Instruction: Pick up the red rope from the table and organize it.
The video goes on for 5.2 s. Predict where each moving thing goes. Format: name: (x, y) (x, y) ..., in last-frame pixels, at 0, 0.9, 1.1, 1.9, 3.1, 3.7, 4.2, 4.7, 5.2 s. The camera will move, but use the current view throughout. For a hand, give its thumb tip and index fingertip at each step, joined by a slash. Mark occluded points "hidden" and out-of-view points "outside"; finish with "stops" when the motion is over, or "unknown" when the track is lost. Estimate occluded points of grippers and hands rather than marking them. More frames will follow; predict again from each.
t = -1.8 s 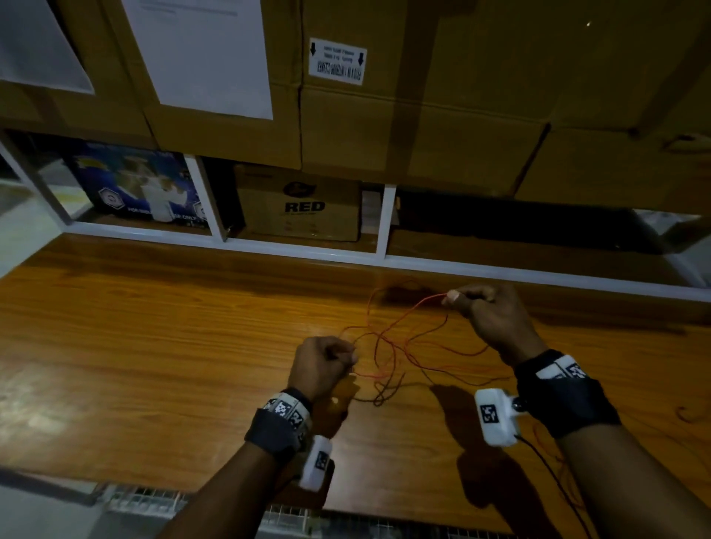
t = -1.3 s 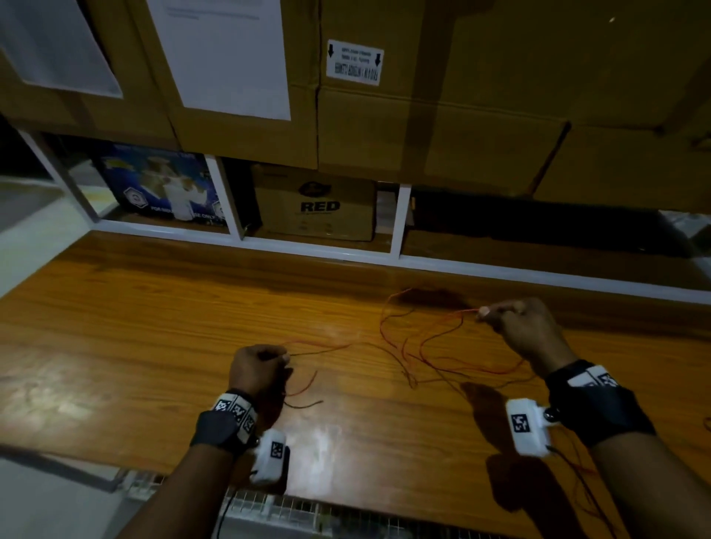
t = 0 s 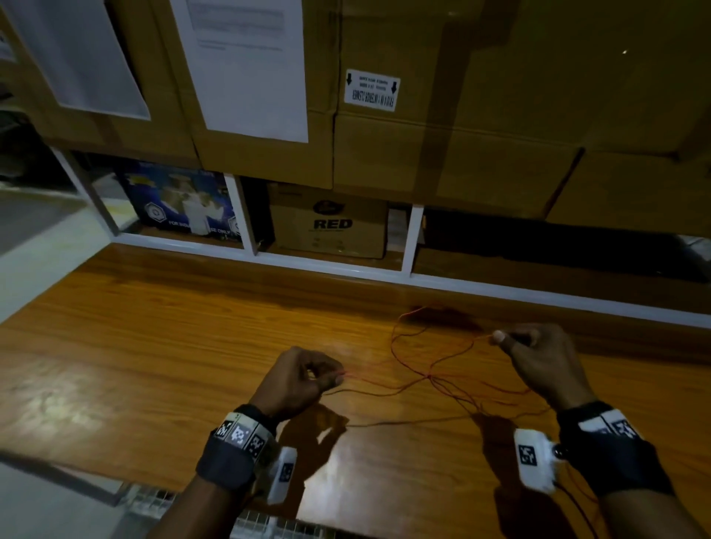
red rope: (431, 369) (391, 344) (405, 354) (384, 373) (448, 394) (471, 425) (342, 404) (328, 447) (430, 430)
left hand: (343, 376)/(345, 374) (325, 335)/(325, 333) (325, 336)/(322, 334) (265, 339)/(260, 338) (417, 369)/(426, 378) (449, 460)/(454, 498) (298, 439)/(307, 439) (315, 446)/(314, 420) (407, 442)/(408, 460)
right hand: (493, 334)/(491, 337) (437, 375)/(475, 318) (387, 403)/(393, 412) (329, 512)/(337, 491) (462, 428)/(415, 438) (465, 444)/(436, 456) (329, 423)/(314, 437) (296, 481)/(281, 518) (466, 385)/(437, 382)

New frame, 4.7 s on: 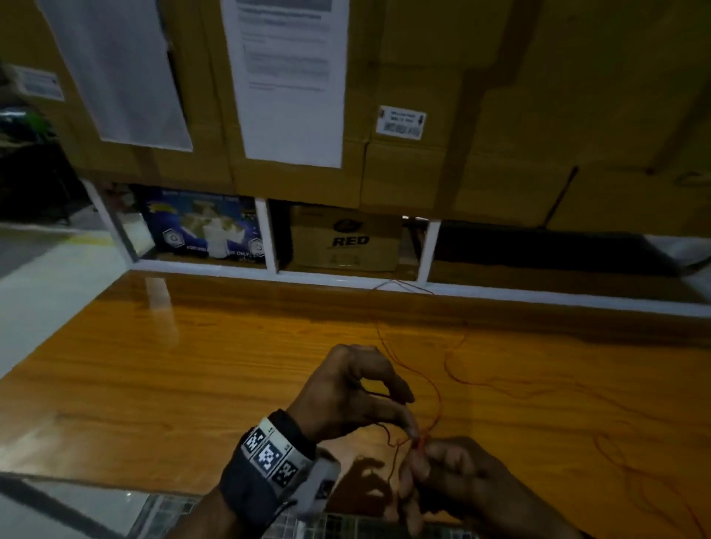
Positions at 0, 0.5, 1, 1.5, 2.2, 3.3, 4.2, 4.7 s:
red rope: (428, 417) (517, 391) (465, 411) (450, 405) (552, 369) (480, 386) (535, 350) (497, 392)
left hand: (413, 420)/(407, 398) (494, 405)/(490, 425) (445, 395)/(435, 407) (475, 359)/(465, 376) (458, 384)/(458, 387) (451, 394)/(452, 409) (475, 422)/(470, 430) (483, 358)/(480, 383)
right hand: (409, 445)/(401, 478) (545, 349)/(529, 344) (449, 414)/(450, 446) (434, 414)/(413, 437) (545, 363)/(520, 360) (462, 397)/(456, 417) (515, 366)/(499, 364) (504, 375)/(481, 397)

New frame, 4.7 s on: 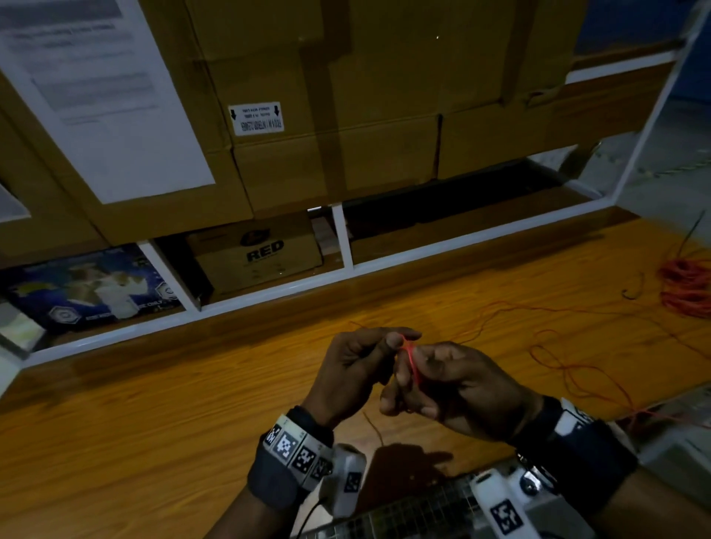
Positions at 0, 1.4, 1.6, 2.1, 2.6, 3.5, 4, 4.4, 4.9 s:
red rope: (412, 361) (446, 273) (465, 249) (405, 364) (427, 283) (465, 276) (434, 385) (442, 292) (431, 379)
left hand: (393, 333)/(403, 354) (409, 336)/(423, 354) (416, 367)/(426, 386) (369, 327)/(376, 332) (419, 357)/(430, 368) (432, 352)/(449, 368) (392, 343)/(399, 345) (407, 340)/(432, 372) (396, 361)/(400, 365)
right hand: (408, 345)/(394, 374) (462, 237)/(450, 241) (451, 241)/(430, 252) (403, 355)/(402, 383) (405, 307)/(397, 302) (484, 242)/(465, 248) (429, 375)/(418, 404) (463, 256)/(446, 271) (419, 367)/(427, 408)

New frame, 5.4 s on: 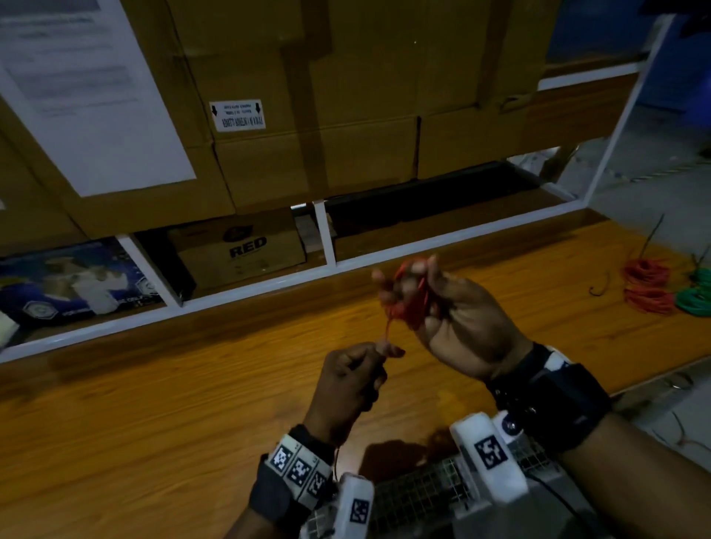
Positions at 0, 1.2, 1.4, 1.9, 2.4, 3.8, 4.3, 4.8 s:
red rope: (409, 300) (416, 238) (405, 315) (375, 347) (398, 351) (383, 388) (426, 277) (404, 355)
left hand: (380, 342)/(396, 361) (378, 361)/(389, 372) (361, 362)/(369, 368) (362, 339)/(369, 357) (376, 359)/(384, 368) (363, 353)/(367, 348) (371, 383)/(379, 378) (333, 376)/(368, 351)
right hand: (434, 259)/(413, 273) (407, 236)/(389, 257) (392, 335)/(403, 354) (387, 316)/(376, 354) (386, 355)/(399, 381) (380, 363)/(376, 403) (457, 234)/(433, 247) (391, 357)/(417, 388)

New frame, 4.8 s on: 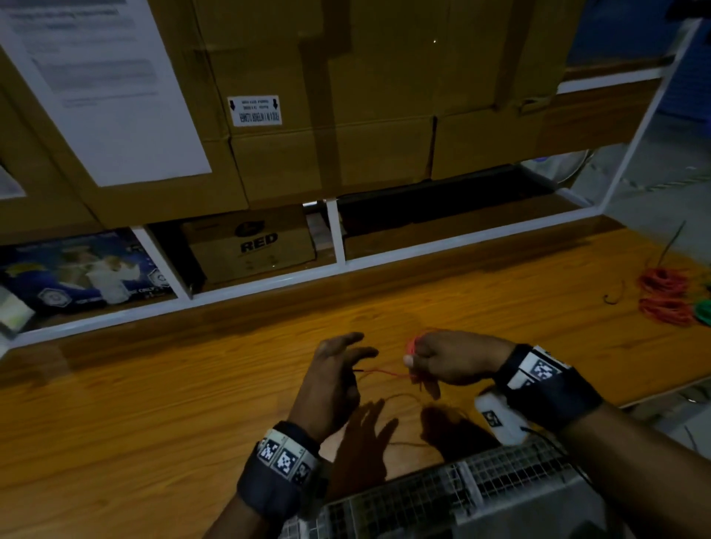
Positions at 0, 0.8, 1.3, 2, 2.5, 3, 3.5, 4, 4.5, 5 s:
red rope: (414, 356) (424, 359) (393, 328) (427, 262) (405, 347) (434, 323) (459, 276) (420, 342) (451, 304) (434, 408)
left hand: (342, 374)/(378, 350) (325, 315)/(337, 327) (358, 314)/(366, 327) (408, 349)/(417, 362) (382, 355)/(378, 358) (409, 333)/(402, 346) (430, 367)/(432, 344) (394, 343)/(404, 325) (432, 373)/(434, 379) (418, 397)/(425, 360)
right hand: (401, 357)/(427, 390) (414, 371)/(433, 394) (418, 296)/(415, 328) (452, 235)/(434, 233) (397, 354)/(424, 383) (447, 280)/(446, 308) (446, 278)/(429, 296) (422, 333)/(419, 359) (433, 303)/(423, 324) (421, 393)/(419, 432)

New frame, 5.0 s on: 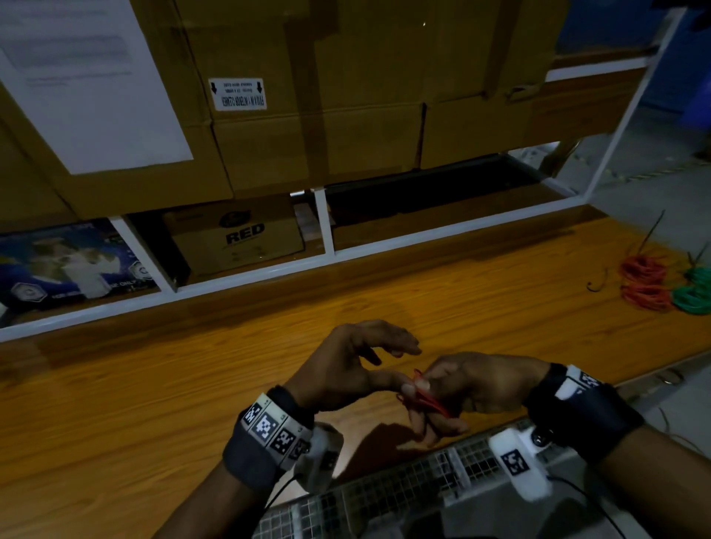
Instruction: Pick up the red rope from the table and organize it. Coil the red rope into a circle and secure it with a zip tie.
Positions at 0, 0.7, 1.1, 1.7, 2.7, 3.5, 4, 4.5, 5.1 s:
red rope: (425, 397) (418, 364) (444, 363) (574, 344) (514, 260) (539, 253) (500, 243) (517, 250) (521, 239)
black zip tie: (600, 287) (600, 287) (600, 287) (600, 287) (600, 287) (581, 283) (506, 278) (500, 275) (511, 279)
left hand: (410, 386)/(416, 350) (401, 338)/(418, 333) (426, 335)/(442, 333) (562, 311)/(561, 332) (502, 246)/(509, 252) (525, 243)/(533, 251) (489, 234)/(487, 238) (510, 245)/(515, 242) (511, 236)/(495, 218)
right hand: (413, 382)/(411, 421) (411, 313)/(422, 364) (447, 342)/(432, 333) (578, 324)/(560, 311) (576, 246)/(569, 254) (597, 282)/(611, 282) (537, 265)/(534, 270) (523, 265)/(520, 263) (527, 251)/(523, 250)

